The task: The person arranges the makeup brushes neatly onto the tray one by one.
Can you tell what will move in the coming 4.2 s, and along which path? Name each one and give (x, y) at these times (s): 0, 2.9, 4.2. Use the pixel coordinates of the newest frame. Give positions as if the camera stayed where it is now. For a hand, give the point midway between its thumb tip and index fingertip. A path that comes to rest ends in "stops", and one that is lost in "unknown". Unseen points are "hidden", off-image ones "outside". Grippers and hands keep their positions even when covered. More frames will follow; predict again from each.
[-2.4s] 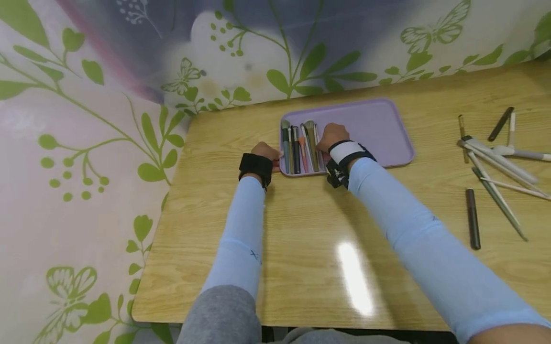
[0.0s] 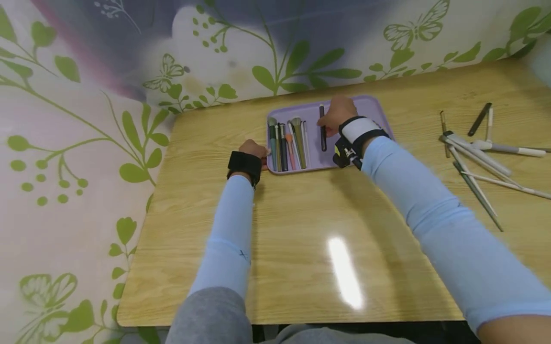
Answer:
thick black makeup brush: (323, 128) (309, 149) (309, 149)
lavender brush with fluffy white head: (508, 149) (492, 141) (315, 145)
right hand: (322, 127) (483, 141) (313, 145)

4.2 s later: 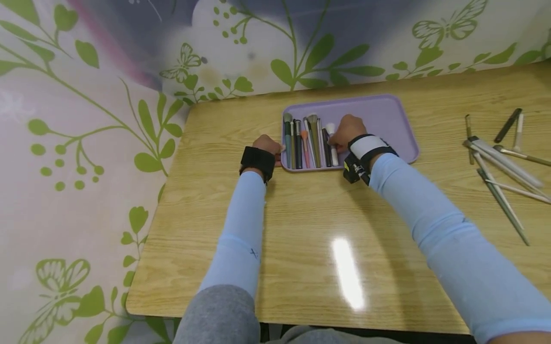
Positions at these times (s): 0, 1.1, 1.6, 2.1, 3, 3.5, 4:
short black makeup brush: (508, 125) hidden hidden hidden (340, 145) stops

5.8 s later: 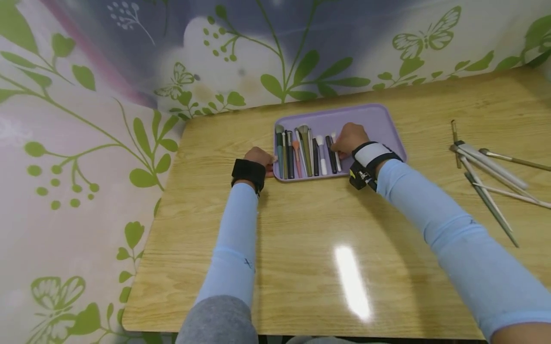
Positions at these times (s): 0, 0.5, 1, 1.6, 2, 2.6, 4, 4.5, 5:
thin bronze makeup brush: (455, 143) (455, 143) (431, 131) (403, 117) (385, 108) (339, 148) stops
wide flat white brush with black tip: (492, 165) (492, 165) (492, 165) (492, 165) (492, 165) (492, 165) (492, 165) (492, 165) (477, 149)
right hand: (333, 149) (349, 140) (444, 128) (427, 132) (376, 102) (334, 143) (348, 145) (468, 148) (447, 148)

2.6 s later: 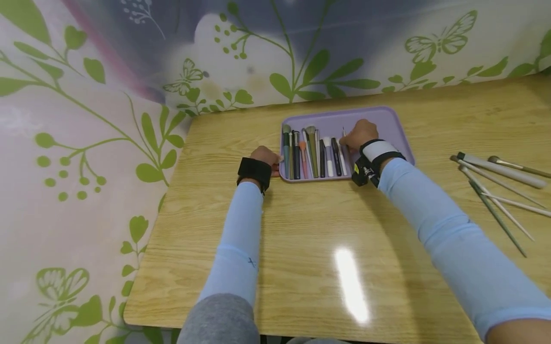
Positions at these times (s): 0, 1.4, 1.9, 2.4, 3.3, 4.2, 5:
wide flat white brush with black tip: (502, 170) (502, 170) (502, 170) (495, 155) (355, 146) (352, 153) (352, 153)
long gold makeup brush: (523, 168) (523, 168) (523, 168) (523, 168) (523, 168) (523, 168) (528, 156)
right hand: (341, 145) (356, 147) (478, 154) (457, 153) (349, 145) (376, 140) (506, 161)

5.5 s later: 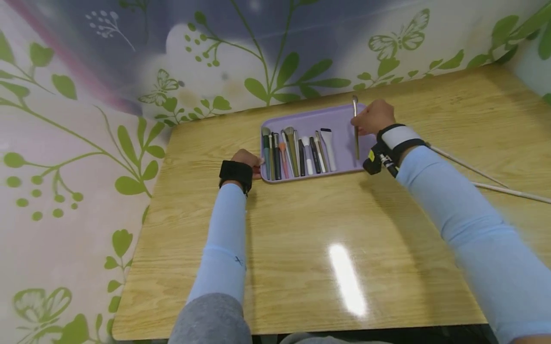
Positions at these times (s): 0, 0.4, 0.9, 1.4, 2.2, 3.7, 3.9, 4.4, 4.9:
long gold makeup brush: (356, 129) (334, 147) stops
slim pale gray makeup brush: (469, 168) (469, 168) (469, 168) (469, 168) (365, 126) (340, 146) stops
slim white brush with gray bristles: (464, 186) (464, 186) (464, 186) hidden hidden hidden (456, 174) (441, 165) (360, 98)
right hand: (354, 126) (334, 144) (335, 143) unknown

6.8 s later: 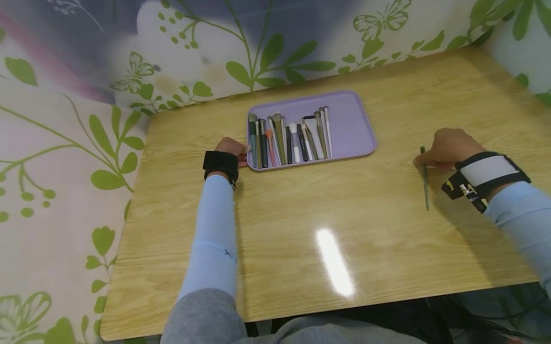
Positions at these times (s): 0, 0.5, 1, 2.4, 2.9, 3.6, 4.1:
slim green makeup brush: (424, 178) (411, 161) (343, 103) (332, 133) stops
long white brush with small dark tip: (464, 160) (464, 160) (464, 160) (464, 160) (438, 134) (399, 94) (342, 69)
right hand: (420, 164) (397, 151) (337, 102) unknown

